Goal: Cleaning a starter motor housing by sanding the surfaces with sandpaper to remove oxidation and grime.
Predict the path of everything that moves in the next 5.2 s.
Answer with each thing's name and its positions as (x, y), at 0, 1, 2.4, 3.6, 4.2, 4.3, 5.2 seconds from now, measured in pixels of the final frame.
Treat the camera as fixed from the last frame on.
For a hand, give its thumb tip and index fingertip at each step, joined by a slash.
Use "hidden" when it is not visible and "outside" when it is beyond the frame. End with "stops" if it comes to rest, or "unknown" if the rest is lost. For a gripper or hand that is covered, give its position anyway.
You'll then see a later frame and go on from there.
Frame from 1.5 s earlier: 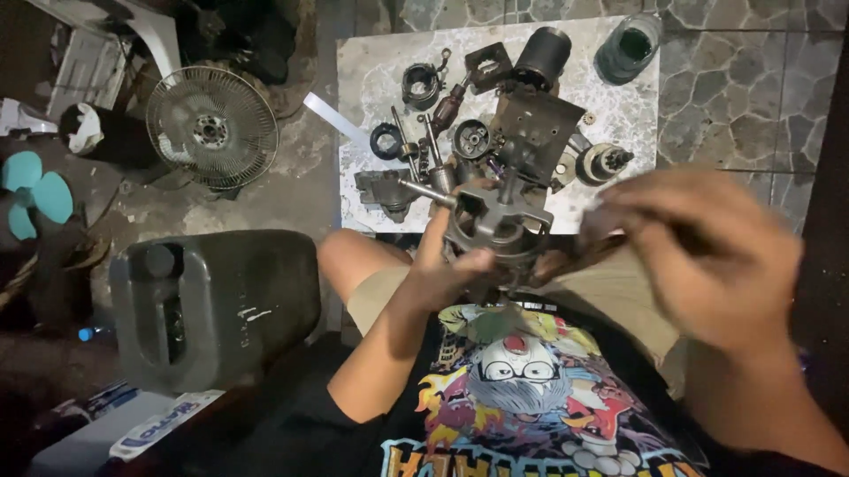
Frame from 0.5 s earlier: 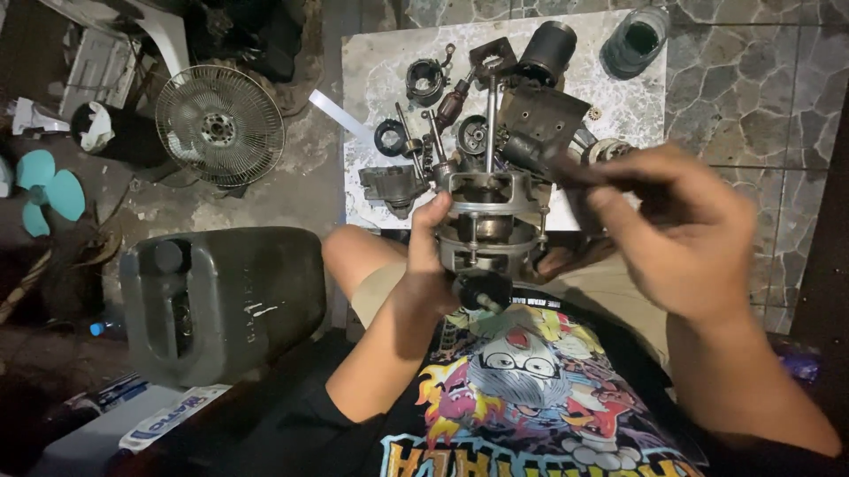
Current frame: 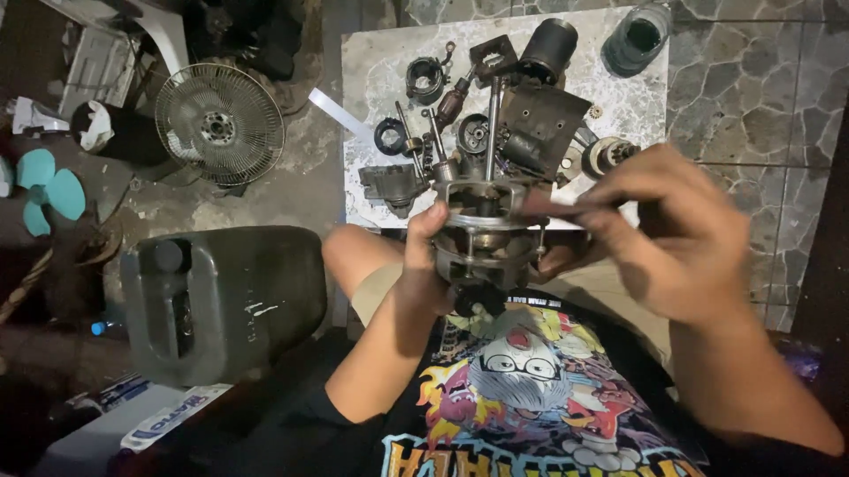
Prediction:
silver metal motor housing with shaft: (487, 238) (491, 246) (449, 257) (495, 247) (488, 228) (487, 225) (482, 212)
folded reddish-brown sandpaper: (554, 208) (547, 219) (530, 219) (551, 261) (594, 232) (614, 191) (547, 172)
left hand: (436, 206)/(493, 198) (443, 215)/(499, 222) (426, 272)/(524, 238) (513, 301)/(482, 190) (493, 246)/(471, 177) (484, 237)/(469, 178) (434, 180)/(468, 196)
right hand: (590, 214)/(595, 199) (584, 230)/(594, 221) (554, 228)/(565, 200) (576, 258)/(572, 244) (607, 234)/(634, 206) (628, 215)/(678, 165) (549, 209)/(543, 172)

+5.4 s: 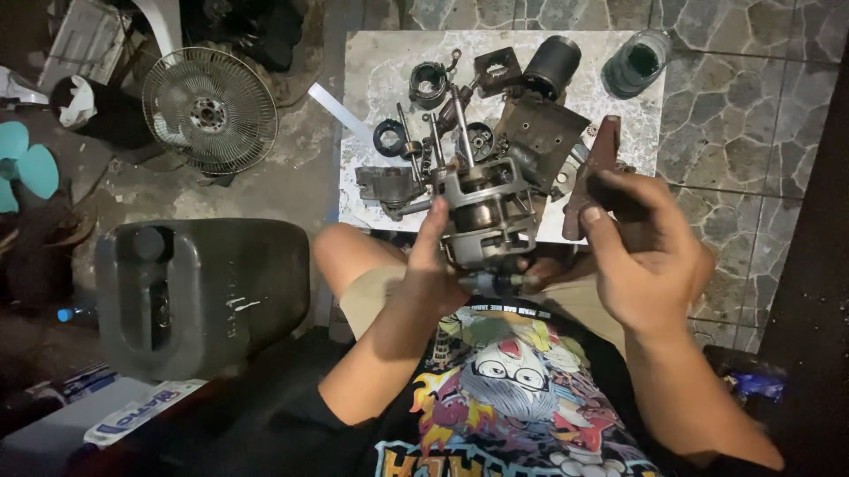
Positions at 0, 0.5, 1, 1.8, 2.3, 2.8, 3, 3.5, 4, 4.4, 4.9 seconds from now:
folded reddish-brown sandpaper: (594, 179) (565, 203) (580, 179) (540, 227) (500, 249) (606, 181) (541, 220) (506, 249) (650, 185) (572, 165) (568, 168)
left hand: (435, 202)/(486, 190) (453, 194)/(510, 193) (445, 183)/(530, 196) (449, 185)/(508, 196) (452, 191)/(511, 190) (434, 186)/(513, 188) (440, 185)/(508, 191) (451, 192)/(514, 193) (426, 186)/(515, 184) (438, 177)/(498, 189) (459, 168)/(501, 192)
right hand: (590, 218)/(611, 181) (573, 241)/(584, 216) (575, 235)/(584, 196) (562, 247)/(563, 225) (554, 251)/(537, 230) (593, 244)/(609, 219) (561, 246)/(567, 223) (555, 251)/(550, 236) (635, 226)/(662, 199) (578, 200)/(576, 190) (574, 205)/(579, 195)

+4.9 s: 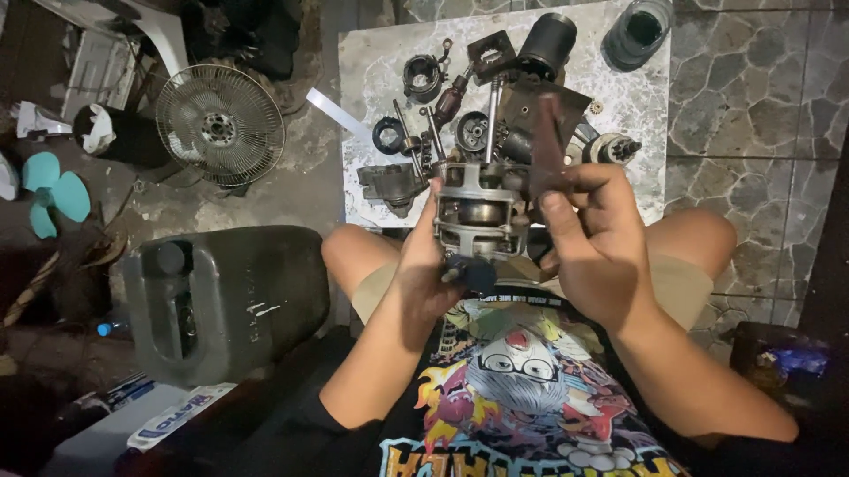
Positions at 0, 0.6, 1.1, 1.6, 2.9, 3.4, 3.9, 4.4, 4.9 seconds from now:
silver metal motor housing with shaft: (480, 215) (474, 208) (477, 207) (480, 210) (482, 218) (485, 214) (480, 215) (460, 203) (472, 206)
folded reddish-brown sandpaper: (547, 154) (545, 165) (484, 211) (450, 246) (486, 171) (459, 235) (458, 241) (556, 177) (519, 188)
left hand: (437, 164)/(485, 184) (425, 177)/(477, 181) (423, 177)/(494, 188) (481, 295)/(436, 186) (445, 183)/(464, 181) (440, 191)/(481, 185) (440, 194)/(474, 182) (401, 183)/(474, 165) (408, 182)/(460, 178)
right hand: (556, 191)/(561, 180) (558, 193)/(571, 185) (518, 214)/(515, 201) (501, 229)/(483, 225) (520, 197)/(524, 186) (514, 236)/(503, 215) (513, 238)/(501, 220) (576, 211)/(582, 190) (538, 205)/(543, 196)

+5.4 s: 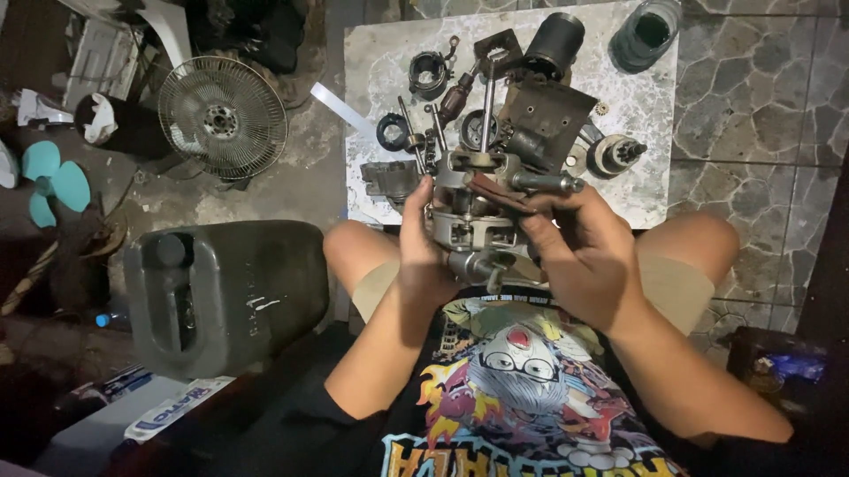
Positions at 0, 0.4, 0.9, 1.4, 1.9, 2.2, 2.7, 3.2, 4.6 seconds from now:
folded reddish-brown sandpaper: (504, 196) (506, 193) (463, 222) (473, 226) (451, 243) (560, 182) (550, 195) (539, 184) (471, 248)
left hand: (423, 168)/(472, 171) (418, 181)/(470, 191) (427, 168)/(482, 170) (415, 173)/(475, 173) (412, 175)/(479, 172) (399, 173)/(474, 169) (431, 162)/(469, 163) (417, 180)/(464, 170) (413, 179)/(472, 178)
right hand: (530, 214)/(532, 206) (539, 217)/(540, 205) (508, 229)/(500, 219) (525, 222)/(515, 212) (503, 231)/(490, 223) (566, 191)/(568, 184) (553, 191)/(557, 191) (552, 199)/(560, 186) (517, 225)/(507, 225)

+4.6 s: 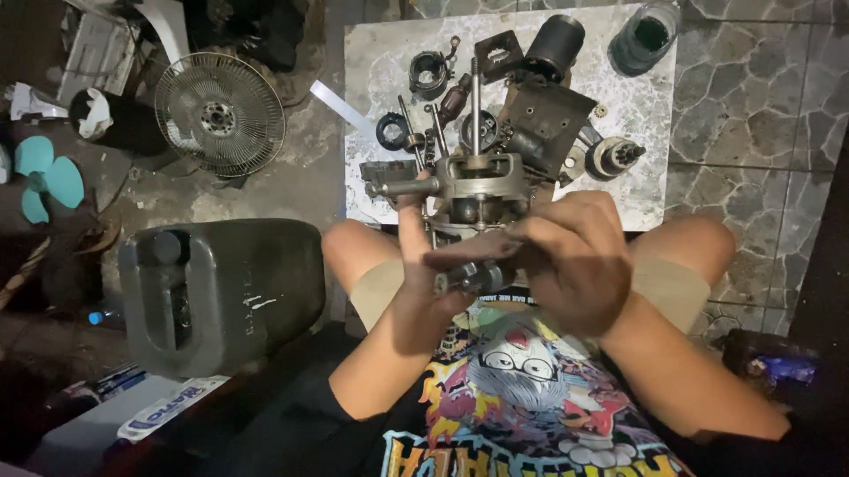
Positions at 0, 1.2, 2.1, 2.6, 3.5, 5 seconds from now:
folded reddish-brown sandpaper: (474, 249) (535, 190) (562, 157) (545, 162) (511, 190) (483, 235)
left hand: (415, 180)/(473, 180) (404, 180)/(468, 171) (411, 163)/(464, 174) (434, 174)/(466, 176) (450, 188)/(427, 195) (422, 187)/(478, 191)
right hand: (519, 227)/(509, 227) (546, 220)/(561, 198) (575, 186)/(574, 175) (559, 181)/(552, 175) (538, 212)/(536, 198) (521, 219)/(522, 214)

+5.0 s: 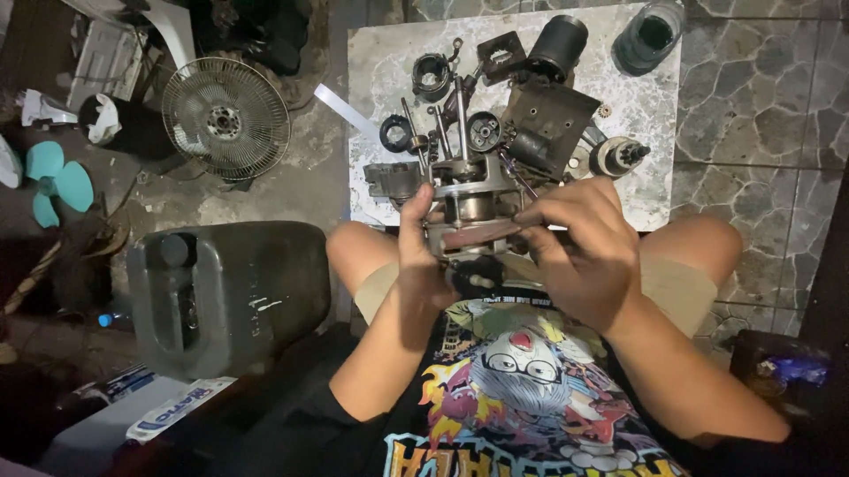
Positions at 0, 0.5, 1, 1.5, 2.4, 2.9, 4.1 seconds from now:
silver metal motor housing with shaft: (471, 216) (480, 218) (461, 217) (492, 210) (476, 209) (479, 211) (481, 230)
folded reddish-brown sandpaper: (483, 235) (465, 255) (531, 211) (543, 166) (532, 191) (474, 235) (499, 228)
left hand: (422, 186)/(479, 190) (429, 186)/(486, 189) (403, 175)/(485, 181) (439, 176)/(489, 188) (428, 174)/(480, 178) (415, 170)/(499, 187) (428, 209)/(471, 195)
right hand: (521, 218)/(523, 213) (510, 244)/(508, 234) (562, 212)/(560, 211) (564, 191)/(567, 176) (554, 208)/(565, 198) (514, 235)/(512, 218) (547, 231)/(540, 211)

